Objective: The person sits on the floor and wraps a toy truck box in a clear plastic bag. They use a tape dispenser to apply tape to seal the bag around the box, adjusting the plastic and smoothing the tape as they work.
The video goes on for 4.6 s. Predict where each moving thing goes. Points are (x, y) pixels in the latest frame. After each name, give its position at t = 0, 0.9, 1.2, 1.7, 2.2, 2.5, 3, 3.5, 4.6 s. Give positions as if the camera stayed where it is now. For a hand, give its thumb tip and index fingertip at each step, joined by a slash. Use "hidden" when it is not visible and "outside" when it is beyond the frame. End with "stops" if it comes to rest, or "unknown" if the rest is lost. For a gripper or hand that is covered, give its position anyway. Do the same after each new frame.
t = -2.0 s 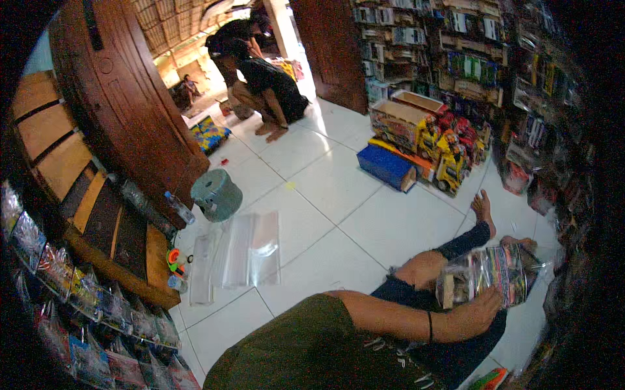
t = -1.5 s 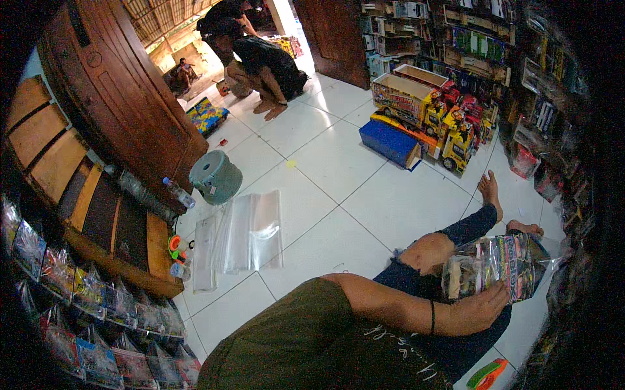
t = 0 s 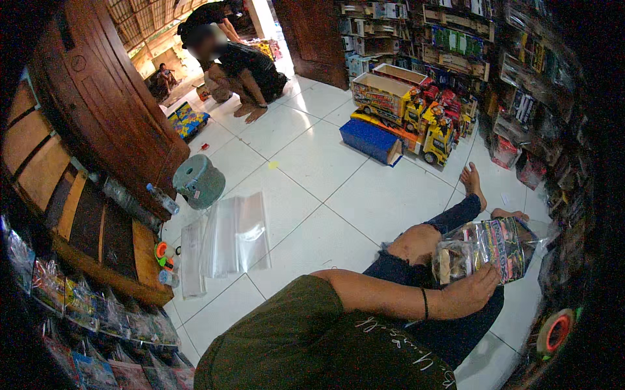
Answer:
toy truck in clear plastic bag: (483, 250) (483, 249) (483, 249) (483, 249) (481, 249) (472, 248) (478, 254) (465, 252) (485, 243)
green and orange tape dispenser: (558, 331) (540, 325) (542, 326) (543, 327) (574, 262) (515, 207) (506, 188) (501, 226) (546, 269)
left hand: (483, 297)/(493, 276) (482, 299)/(491, 278) (481, 300)/(491, 278) (481, 301)/(492, 279) (480, 296)/(489, 277) (473, 289)/(483, 270) (473, 300)/(487, 281) (476, 293)/(482, 280) (480, 304)/(494, 268)

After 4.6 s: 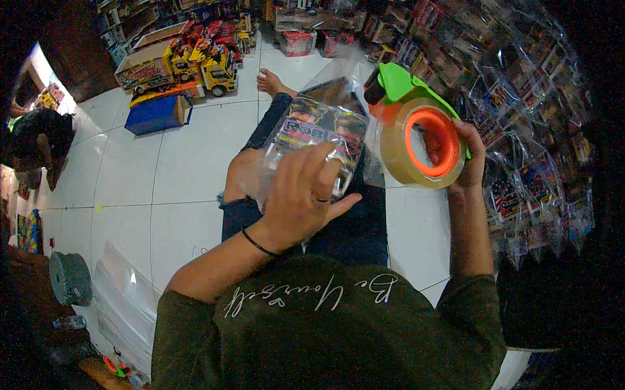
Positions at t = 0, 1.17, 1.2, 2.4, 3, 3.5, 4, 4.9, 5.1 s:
toy truck in clear plastic bag: (314, 136) (318, 155) stops
green and orange tape dispenser: (420, 135) (392, 193) (392, 193) (394, 221) (459, 221) (412, 210) (407, 225) stops
left hand: (358, 196)/(341, 156) (290, 149)/(276, 110) (312, 180)/(278, 128) (289, 176)/(276, 171) (285, 313)/(264, 299) (182, 207)/(171, 189) (175, 210)/(184, 212) (144, 234)/(132, 174) (177, 240)/(175, 195)
right hand: (458, 117)/(435, 116) (424, 185)/(397, 173) (424, 186)/(397, 173) (431, 196)/(401, 170) (408, 251)/(397, 233) (419, 208)/(423, 199) (417, 226)/(424, 224) (167, 275)/(138, 195) (156, 176)/(159, 146)

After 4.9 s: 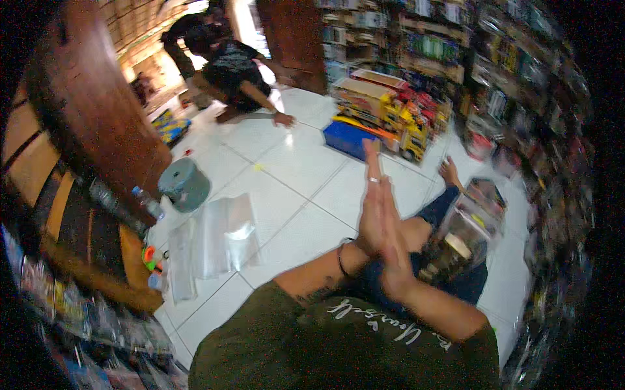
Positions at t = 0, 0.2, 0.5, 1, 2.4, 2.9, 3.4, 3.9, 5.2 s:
toy truck in clear plastic bag: (463, 232) (463, 232) (463, 232) (459, 232) (487, 214) (460, 247) (438, 214) (418, 205) (450, 219)
left hand: (379, 181)/(374, 150) (368, 209)/(377, 186) (358, 213)/(372, 202) (323, 239)/(318, 221) (417, 214)/(419, 191) (451, 205)/(449, 196) (374, 161)/(380, 168) (357, 161)/(372, 168) (473, 263)/(481, 226)
right hand: (390, 206)/(387, 160) (391, 162)/(384, 150) (348, 200)/(378, 162) (458, 237)/(461, 217) (546, 166)/(541, 165) (418, 193)/(433, 184) (510, 131)/(510, 123) (464, 222)/(463, 223) (492, 193)/(489, 186)

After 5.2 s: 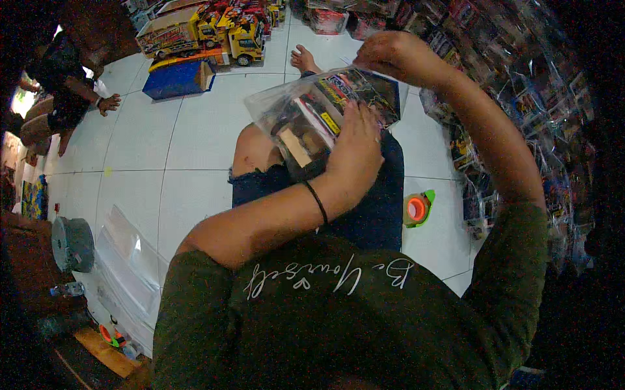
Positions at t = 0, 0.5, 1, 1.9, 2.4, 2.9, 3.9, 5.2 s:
toy truck in clear plastic bag: (322, 117) (329, 107) (329, 107) (328, 116) (323, 119) (322, 122) (326, 117) (330, 113)
green and orange tape dispenser: (418, 209) (418, 209) (418, 209) (455, 176) (343, 51) (362, 66) (352, 48) (381, 25)
left hand: (378, 155)/(369, 111) (365, 141)/(331, 87) (366, 133)/(357, 113) (362, 154)/(357, 138) (355, 159)/(358, 131) (363, 159)/(361, 140) (363, 158)/(362, 133) (356, 152)/(358, 128)
right hand: (369, 67)/(362, 60) (374, 112)/(355, 97) (381, 123)/(361, 105) (462, 175)/(458, 168) (337, 37)/(337, 34) (357, 44)/(351, 34) (329, 33)/(340, 34) outside/(389, 2)

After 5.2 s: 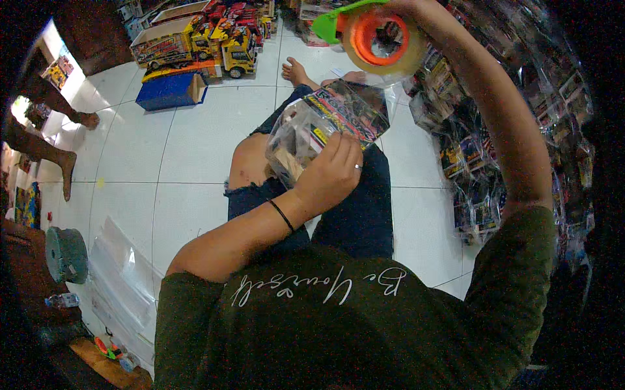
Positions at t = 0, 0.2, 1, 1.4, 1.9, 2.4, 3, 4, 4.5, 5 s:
toy truck in clear plastic bag: (325, 127) (320, 121) (322, 145) stops
green and orange tape dispenser: (376, 39) (358, 25) (416, 169) (417, 201) (372, 237) (391, 231) (390, 229) (374, 236) (419, 219) (418, 228)
left hand: (351, 164)/(352, 140) (353, 162)/(355, 140) (339, 57)/(336, 51) (377, 80)/(373, 60) (410, 173)/(417, 159) (428, 174)/(444, 157) (445, 182)/(467, 166) (314, 112)/(291, 77) (351, 226)/(341, 165) (316, 206)/(305, 217)
right hand: (383, 5)/(384, 16) outside/(361, 3) (450, 162)/(426, 148) (448, 201)/(427, 188) (394, 233)/(400, 209) (389, 198)/(427, 176) (415, 212)/(436, 179) (397, 246)/(371, 221) (441, 235)/(444, 190) (450, 252)/(442, 226)

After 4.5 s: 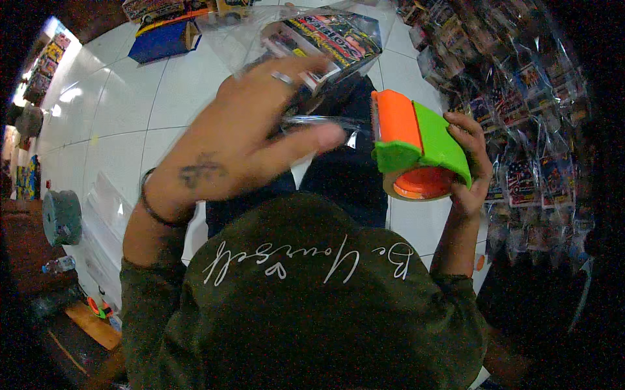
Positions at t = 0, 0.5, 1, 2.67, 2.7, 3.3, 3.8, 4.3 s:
green and orange tape dispenser: (418, 151) (420, 163) (361, 123) (406, 176) stops
left hand: (323, 137)/(316, 71) (289, 123)/(279, 140) (337, 127)/(324, 145) (180, 190)/(176, 186) (179, 185)/(167, 177) (137, 265)/(96, 133) (108, 187)/(119, 134) (115, 161)/(72, 150)
right hand: (445, 181)/(450, 129) (455, 205)/(447, 168) (402, 150)/(384, 129) (448, 142)/(464, 129) (445, 140)/(461, 126) (96, 147)/(101, 90) (71, 192)/(63, 107) (238, 87)/(191, 42)

